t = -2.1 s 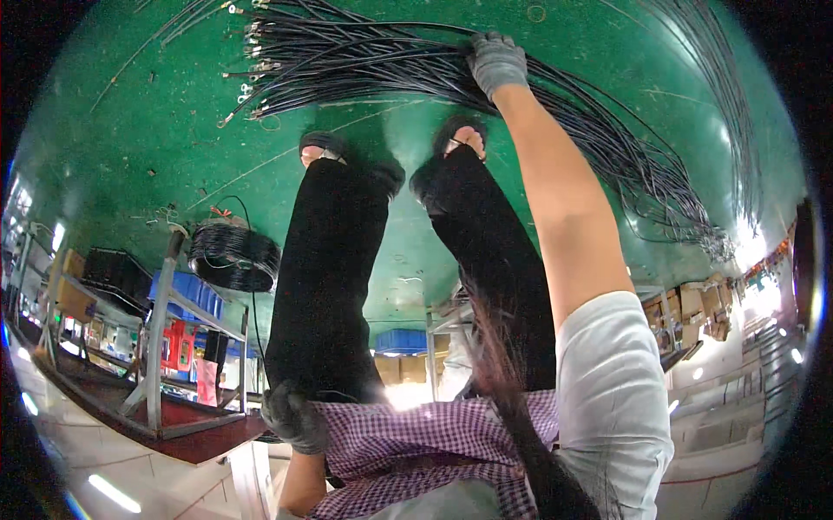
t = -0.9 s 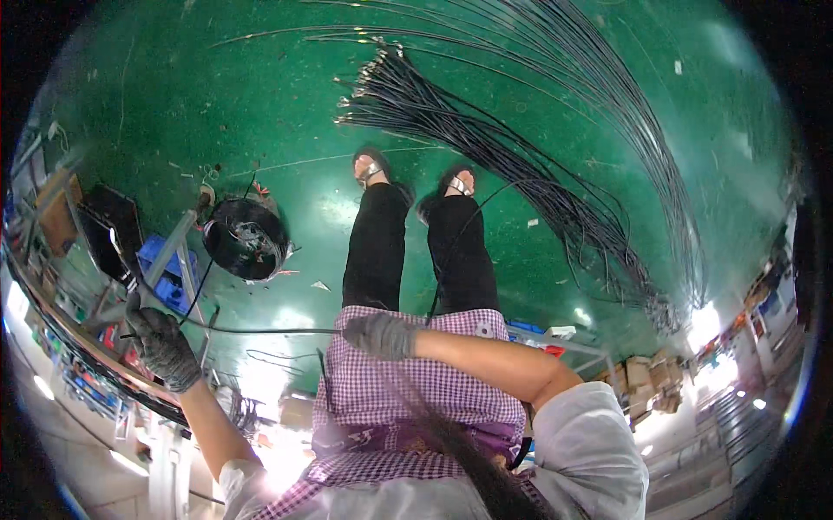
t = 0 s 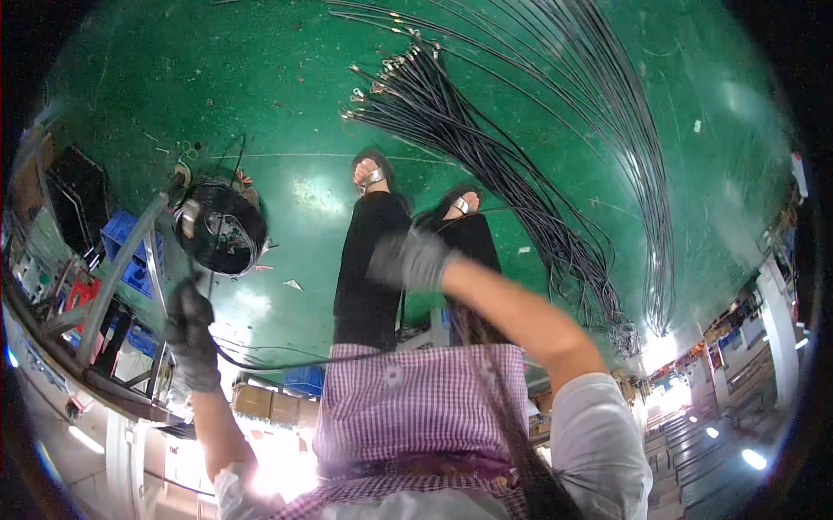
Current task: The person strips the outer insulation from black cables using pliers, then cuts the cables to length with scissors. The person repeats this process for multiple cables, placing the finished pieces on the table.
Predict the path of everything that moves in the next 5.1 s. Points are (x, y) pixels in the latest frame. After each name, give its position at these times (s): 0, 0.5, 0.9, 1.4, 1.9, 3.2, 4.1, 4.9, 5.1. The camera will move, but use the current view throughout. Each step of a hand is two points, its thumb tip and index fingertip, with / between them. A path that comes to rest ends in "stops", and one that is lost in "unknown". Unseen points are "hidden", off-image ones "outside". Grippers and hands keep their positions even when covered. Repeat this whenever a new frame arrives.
black cable with ring terminal: (299, 365) (386, 298) (373, 290) outside outside outside outside outside outside
thin control cable with brass fitting and steel tip: hidden (466, 51) (426, 161) outside outside outside outside outside outside
thin black wire: (267, 347) (323, 212) (298, 230) outside hidden hidden hidden hidden hidden
left hand: (191, 294)/(194, 276) (382, 317)/(379, 295) (371, 323)/(371, 315) outside outside outside outside outside outside
right hand: (400, 265)/(393, 263) (472, 54)/(481, 45) (487, 179)/(485, 166) outside outside outside outside outside outside

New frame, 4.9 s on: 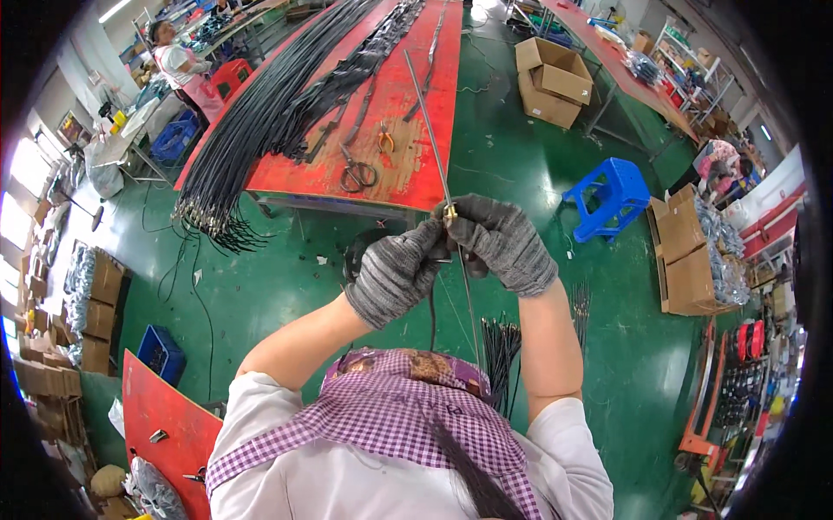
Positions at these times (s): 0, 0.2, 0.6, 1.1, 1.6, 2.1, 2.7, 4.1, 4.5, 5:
black cable with ring terminal: (432, 318) (443, 319) (446, 308) (440, 276) (351, 306) (348, 314) (352, 285) (324, 240) (385, 228) hidden
thin control cable with brass fitting and steel tip: (450, 212) (449, 226) (456, 209) (455, 172) (356, 129) (368, 134) (359, 123) (331, 129) (380, 138) (394, 204)
left hand: (437, 259)/(447, 221) (439, 270)/(443, 241) (450, 244)/(460, 229) (343, 222)/(353, 204) (338, 169)/(341, 166) (363, 174)/(356, 168) (353, 158)/(367, 157) (326, 149)/(331, 138) (374, 159)/(382, 154) (393, 206)/(396, 205)
right hand: (455, 228)/(449, 221) (456, 239)/(456, 221) (459, 224)/(458, 216) (456, 177)/(454, 171) (363, 130)/(354, 131) (373, 138)/(364, 136) (347, 135)/(346, 134) (324, 138)/(323, 134) (373, 141)/(373, 139) (392, 204)/(390, 208)

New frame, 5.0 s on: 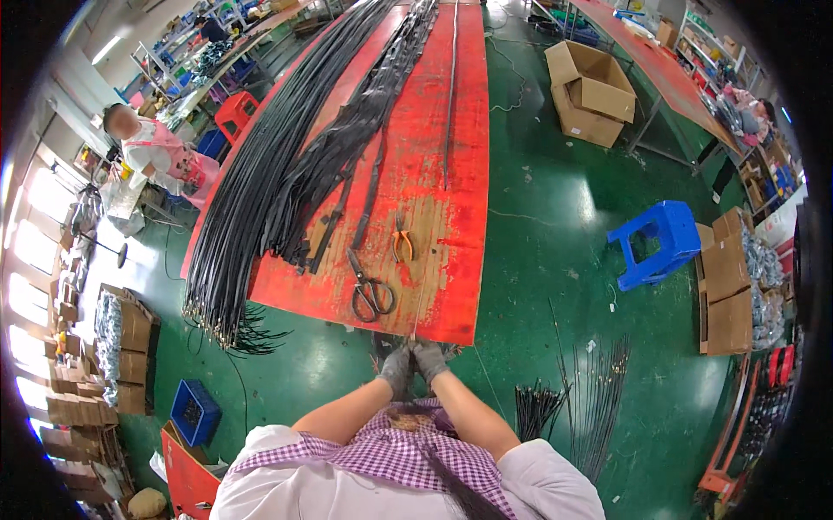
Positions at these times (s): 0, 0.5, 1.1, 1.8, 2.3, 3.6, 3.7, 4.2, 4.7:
black cable with ring terminal: hidden hidden (315, 322) (340, 330) (361, 359) hidden hidden hidden (333, 352)
thin control cable with brass fitting and steel tip: (413, 338) (418, 306) (311, 273) (340, 276) (360, 296) (405, 267) (409, 266) (367, 296) (354, 319)
large black scissors: (367, 290) (367, 290) (369, 280) (346, 277) stops
pull wire with green string loop: hidden hidden (436, 244) (431, 289) (383, 310) (404, 299) (396, 278) (408, 273) (372, 287)
left hand: (411, 347)/(415, 339) (412, 339)/(420, 324) (308, 279)/(311, 287) (334, 287)/(339, 288) (356, 307)/(362, 310) (401, 285)/(404, 284) (401, 289)/(407, 280) (358, 300)/(365, 304) (344, 328)/(346, 330)
right hand: (411, 339)/(409, 338) (414, 310)/(412, 308) (373, 272)/(383, 252) (434, 272)/(438, 275) (374, 349)/(373, 339) (397, 299)/(403, 294) (396, 287)/(399, 279) (411, 270)/(411, 265) (373, 297)/(373, 288)

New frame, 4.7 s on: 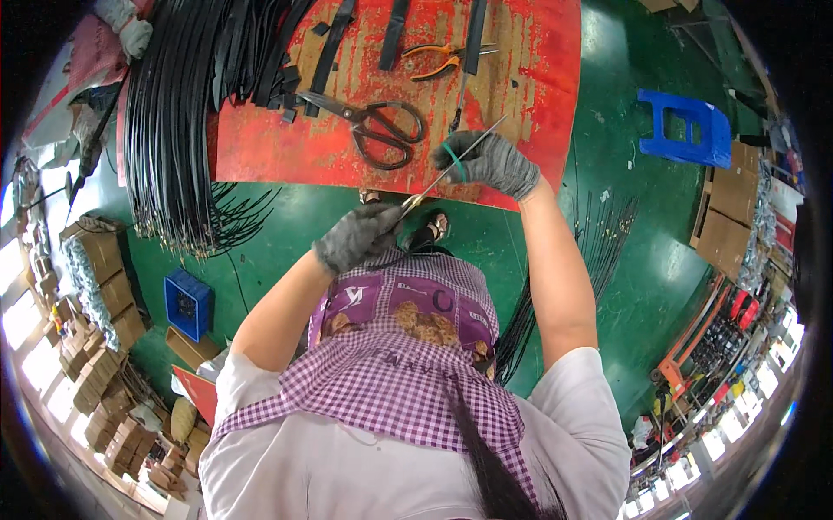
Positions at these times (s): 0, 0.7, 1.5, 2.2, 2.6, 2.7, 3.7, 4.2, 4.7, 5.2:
black cable with ring terminal: (388, 264) hidden hidden hidden hidden hidden hidden (493, 227) (484, 200) (484, 186)
thin control cable with brass fitting and steel tip: (411, 203) (508, 212) (524, 252) (547, 274) (506, 284) (503, 280) (494, 203) (503, 152) (496, 120) (496, 94)
orange-handled pliers: (445, 57) (445, 57) (445, 57) (445, 57) (369, 25) (345, 18) stops
long black cable sleeve: (475, 35) (475, 35) (475, 35) (475, 35) (475, 35) (475, 35) (511, 31) (517, 24) outside (528, 12)
pull wire with green string loop: (454, 156) (498, 182) (527, 207) (554, 212) (515, 201) (508, 200) (480, 181) (488, 153) hidden hidden
flat black sleeve strip: (393, 35) (393, 35) (393, 35) (393, 35) outside outside hidden hidden hidden hidden
left hand: (398, 221)/(400, 220) (485, 221)/(486, 218) (511, 265)/(516, 253) (464, 217)/(475, 197) (450, 46)/(445, 30) (468, 41)/(458, 29) (512, 51)/(508, 74) (518, 55)/(508, 79) (517, 55)/(507, 76) (519, 49)/(513, 72)
right hand: (452, 171)/(443, 150) (508, 240)/(505, 212) (500, 268)/(500, 250) (525, 288)/(515, 270) (506, 295)/(491, 299) (502, 294)/(487, 297) (493, 217)/(483, 225) (505, 165)/(493, 173) (492, 127)/(483, 139) (496, 101)/(486, 105)

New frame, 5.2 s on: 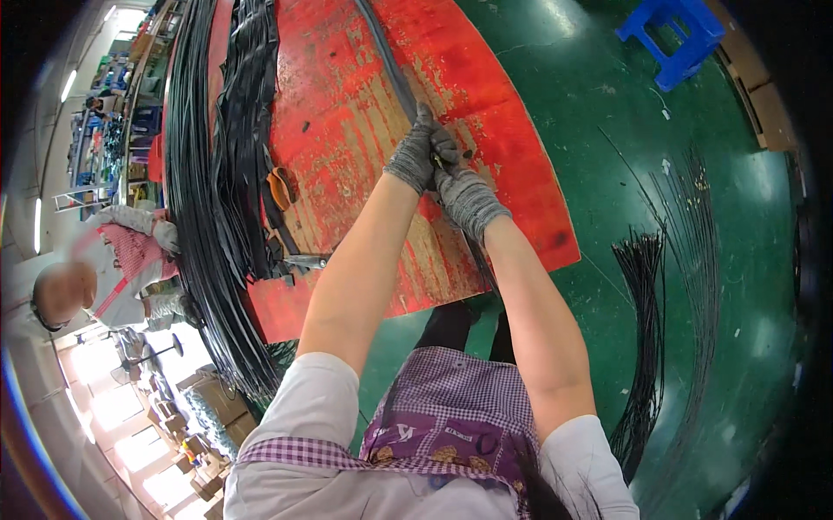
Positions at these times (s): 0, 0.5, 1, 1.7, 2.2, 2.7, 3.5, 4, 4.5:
black cable with ring terminal: (484, 266) (485, 265) (448, 270) (472, 259) (461, 285) (449, 313) (473, 307) (480, 297) (486, 289)
thin control cable with brass fitting and steel tip: (439, 162) (443, 162) (432, 188) hidden hidden hidden (480, 304) hidden hidden
orange-handled pliers: (279, 183) (279, 183) (279, 183) (279, 183) (271, 181) (314, 195) (459, 224) (484, 307) (500, 284)
long black cable sleeve: (391, 62) (383, 64) (381, 72) (391, 103) (385, 59) (370, 94) (397, 122) (425, 184) (428, 184)
left hand: (420, 103)/(434, 130) (410, 85)/(415, 109) (403, 99)/(410, 124) (446, 151)/(462, 159) (486, 168)/(480, 160) (451, 199)/(450, 179) (455, 202)/(447, 173) (466, 303)/(461, 282) (486, 313)/(482, 300)
right hand: (440, 171)/(441, 179) (446, 178)/(443, 189) (439, 204)/(430, 210) (448, 223)/(450, 206) (280, 198)/(289, 168) (334, 233)/(331, 202) (466, 229)/(459, 234) (483, 329)/(490, 315) (498, 302)/(498, 298)

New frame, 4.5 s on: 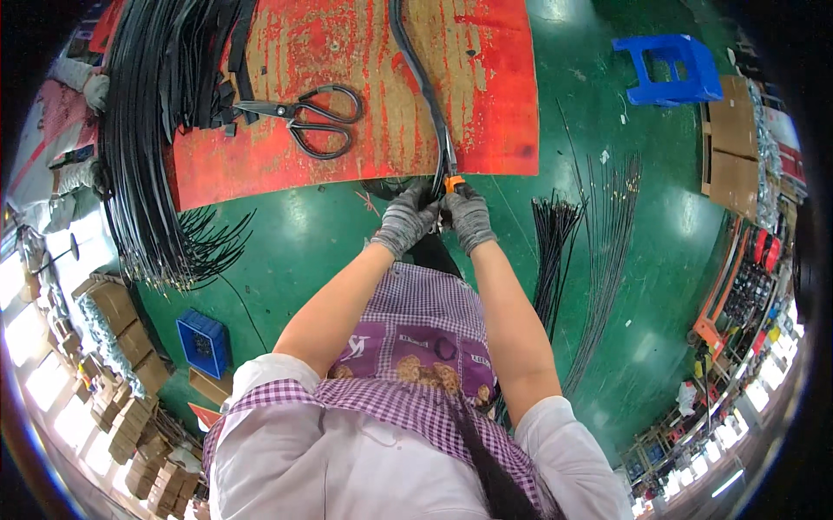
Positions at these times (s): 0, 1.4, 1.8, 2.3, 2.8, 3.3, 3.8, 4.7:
black cable with ring terminal: (436, 182) (431, 216) (445, 235) (419, 238) (439, 250) (427, 236) (428, 236) (419, 238)
orange-handled pliers: (453, 179) (457, 170) (461, 163) (444, 145) (450, 161) stops
long black cable sleeve: (416, 68) (445, 97) (453, 14) outside outside outside outside outside
left hand: (431, 204)/(429, 192) (440, 253)/(441, 243) (449, 306)/(453, 292) (428, 306)/(422, 314) (456, 316)/(458, 310) (431, 307)/(430, 307) (441, 303)/(441, 303) (426, 299)/(432, 294)
right hand: (445, 196)/(445, 194) (448, 184)/(450, 189) (446, 173)/(439, 185) (431, 158)/(434, 167) (441, 171)/(443, 180) (440, 163)/(441, 174) (441, 171)/(442, 182) (444, 170)/(440, 178)

